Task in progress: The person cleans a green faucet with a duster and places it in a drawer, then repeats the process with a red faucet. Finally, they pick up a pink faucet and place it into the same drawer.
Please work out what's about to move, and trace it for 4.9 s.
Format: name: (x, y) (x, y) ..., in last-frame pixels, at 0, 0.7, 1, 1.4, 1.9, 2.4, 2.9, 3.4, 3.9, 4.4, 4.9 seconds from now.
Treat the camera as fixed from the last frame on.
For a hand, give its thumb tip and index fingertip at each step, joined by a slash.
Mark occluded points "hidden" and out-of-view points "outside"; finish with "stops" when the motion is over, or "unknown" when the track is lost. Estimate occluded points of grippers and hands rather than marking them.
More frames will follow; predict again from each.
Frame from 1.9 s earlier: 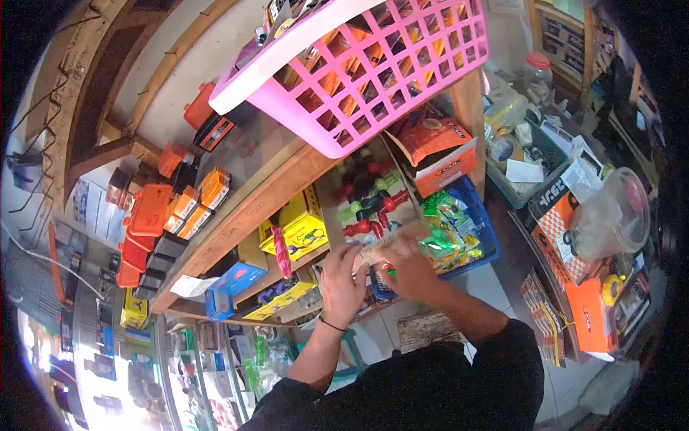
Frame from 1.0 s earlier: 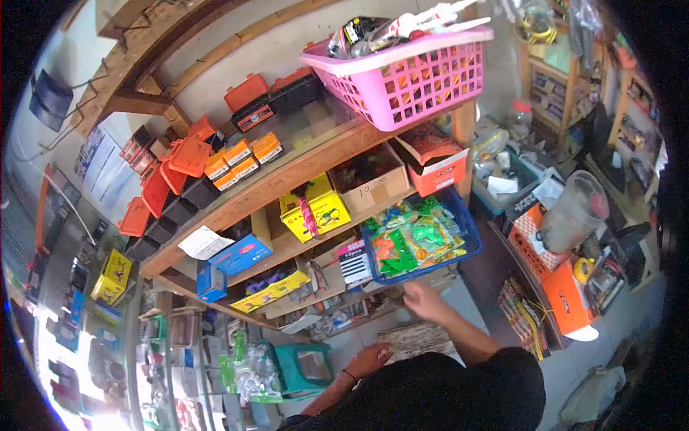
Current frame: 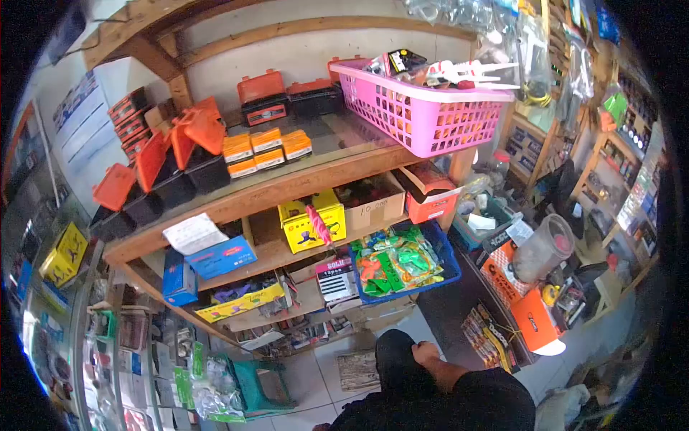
red and black plastic faucet pair: hidden (461, 108) (461, 108) (461, 108) hidden hidden hidden hidden (460, 103) (448, 102) (440, 100)
left hand: (374, 390)/(381, 391) (387, 291)/(388, 298) (379, 308)/(384, 306) (389, 188)/(392, 193) (461, 65)/(459, 64) (457, 62)/(451, 65) (445, 60)/(443, 66) (453, 74)/(451, 68) (461, 79)/(458, 63) (469, 80)/(463, 60) (459, 78)/(458, 60)
right hand: (414, 345)/(419, 349) (418, 335)/(424, 336) (406, 314)/(409, 316) (416, 198)/(413, 207) (464, 72)/(469, 71) (458, 70)/(460, 71) (460, 68)/(463, 70) (464, 70)/(470, 67) (496, 75)/(497, 75) (483, 87)/(486, 80) (485, 90)/(485, 80)

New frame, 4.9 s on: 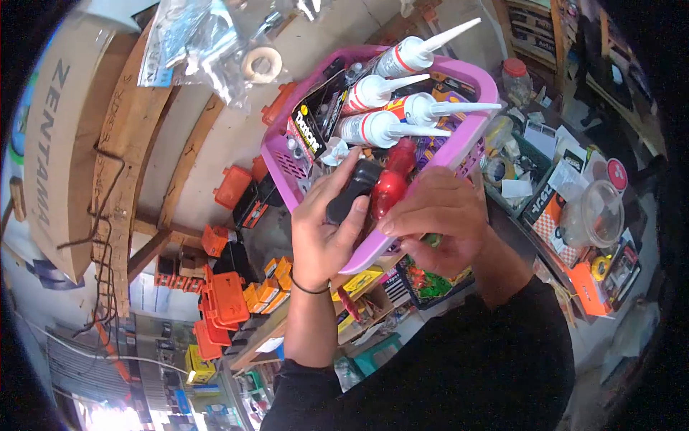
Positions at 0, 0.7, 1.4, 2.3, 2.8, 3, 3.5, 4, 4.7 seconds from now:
red and black plastic faucet pair: (376, 185) (356, 344) (376, 394) (386, 365) (392, 346) (399, 344) (420, 337) (421, 351) (423, 338)
black feather duster: hidden hidden hidden (388, 375) (396, 375) (426, 354) (444, 357) (456, 335) (441, 359)
left hand: (367, 202)/(352, 157) (332, 397)/(309, 368) (345, 414)/(351, 401) (340, 395)/(345, 384) (357, 388)/(361, 373) (359, 391)/(372, 373) (370, 396)/(397, 371) (374, 380)/(401, 358) (371, 388)/(400, 365)
right hand: (406, 239)/(398, 228) (371, 359)/(365, 348) (330, 297)/(330, 302) (429, 402)/(442, 401) (446, 394)/(457, 391) (479, 376)/(483, 378) (496, 375)/(503, 379) stops

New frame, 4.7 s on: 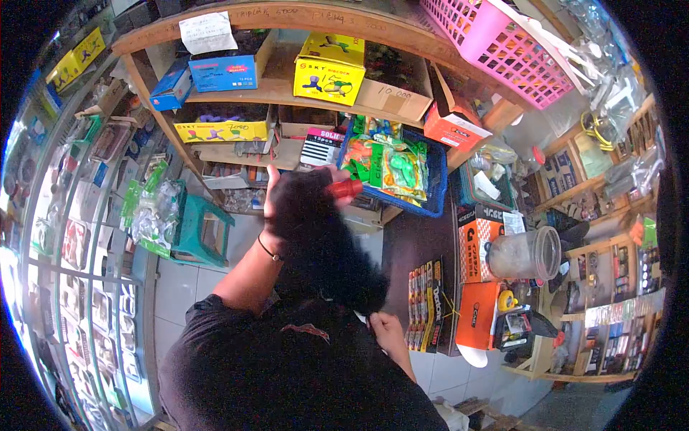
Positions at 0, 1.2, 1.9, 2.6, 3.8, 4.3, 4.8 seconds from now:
red and black plastic faucet pair: (342, 190) (357, 196) (313, 211) (353, 196) hidden (336, 190) (292, 185)
black feather duster: (326, 242) (328, 244) (364, 233) (327, 242) (344, 229) (316, 247) (348, 234)

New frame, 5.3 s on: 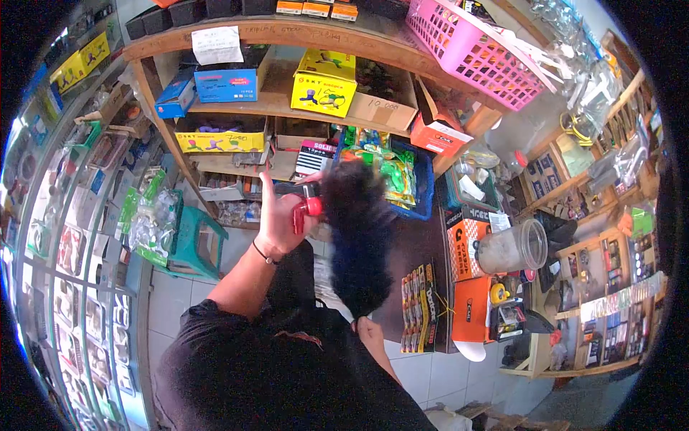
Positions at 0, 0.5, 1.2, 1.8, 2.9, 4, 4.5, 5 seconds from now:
red and black plastic faucet pair: (305, 204) (308, 197) (309, 192) (311, 188) (349, 191) (355, 188) (370, 188) (317, 187)
black feather duster: (358, 237) (301, 252) (331, 241) (297, 254) (325, 245) (334, 246) (355, 239) (367, 227)
left hand: (259, 173)/(325, 170) (231, 176)/(301, 173) (235, 167)/(313, 161) (241, 165)/(315, 160) (270, 164)/(345, 168) (292, 157)/(361, 167) (294, 159)/(360, 165) (264, 157)/(330, 161)
right hand: (356, 320)/(355, 331) (344, 321)/(348, 331) (355, 322)/(358, 329) (369, 311)/(371, 320) (379, 310)/(381, 317) (383, 313)/(386, 321) (384, 315)/(386, 329) (363, 306)/(361, 318)

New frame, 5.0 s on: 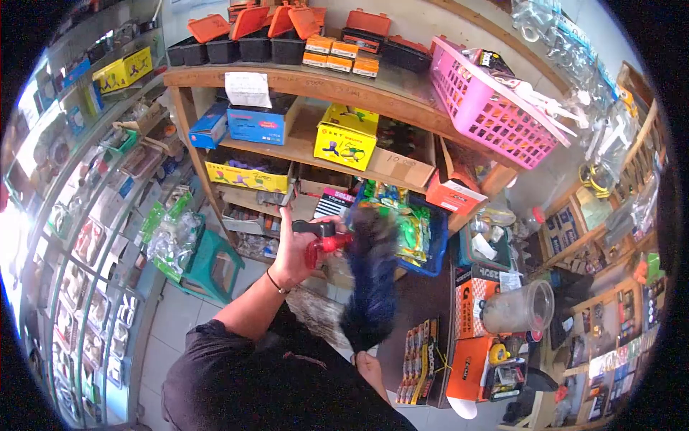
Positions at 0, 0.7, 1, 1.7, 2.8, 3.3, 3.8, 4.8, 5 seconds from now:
red and black plastic faucet pair: (322, 239) (235, 172) (214, 155) (215, 167) (276, 198) (298, 200) (277, 205) (154, 230) (158, 229)
black feather duster: (371, 280) (248, 241) (241, 223) (296, 195) (314, 237) (329, 239) (321, 240) (239, 265) (215, 284)
left hand: (277, 206)/(337, 216) (201, 161)/(239, 159) (185, 153)/(216, 147) (191, 159)/(228, 141) (244, 180)/(292, 179) (261, 174)/(306, 178) (231, 183)/(285, 182) (136, 219)/(179, 209) (123, 222)/(159, 207)
right hand: (357, 353)/(353, 364) (287, 290)/(290, 301) (269, 263)/(271, 271) (314, 258)/(320, 270) (348, 299)/(353, 310) (348, 310)/(353, 317) (340, 314)/(344, 322) (268, 327)/(276, 339) (254, 333)/(264, 342)

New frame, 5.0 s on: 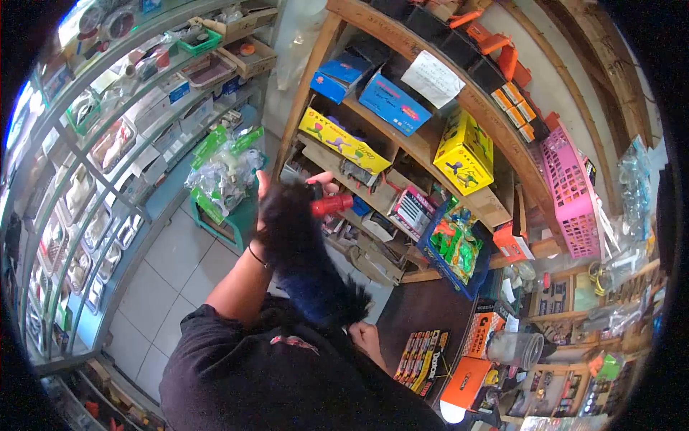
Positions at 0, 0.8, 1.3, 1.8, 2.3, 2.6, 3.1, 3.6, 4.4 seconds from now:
red and black plastic faucet pair: (327, 201) (289, 189) (296, 185) (245, 203) (241, 201) (247, 197) (233, 212) (257, 193) (249, 196)
black feather duster: (307, 259) (285, 247) (300, 238) (322, 223) (319, 221) (336, 214) (306, 229) (277, 251) (274, 259)
left hand: (253, 165)/(335, 172) (217, 162)/(297, 153) (208, 174)/(274, 160) (200, 177)/(260, 167) (193, 179)/(258, 164) (192, 181)/(259, 167) (189, 184)/(256, 168) (189, 183)/(255, 168) (187, 179)/(256, 165)
right hand: (349, 324)/(350, 332) (341, 310)/(344, 315) (338, 305)/(342, 312) (340, 304)/(341, 313) (338, 305)/(342, 314) (343, 301)/(344, 313) (339, 304)/(342, 315) stops

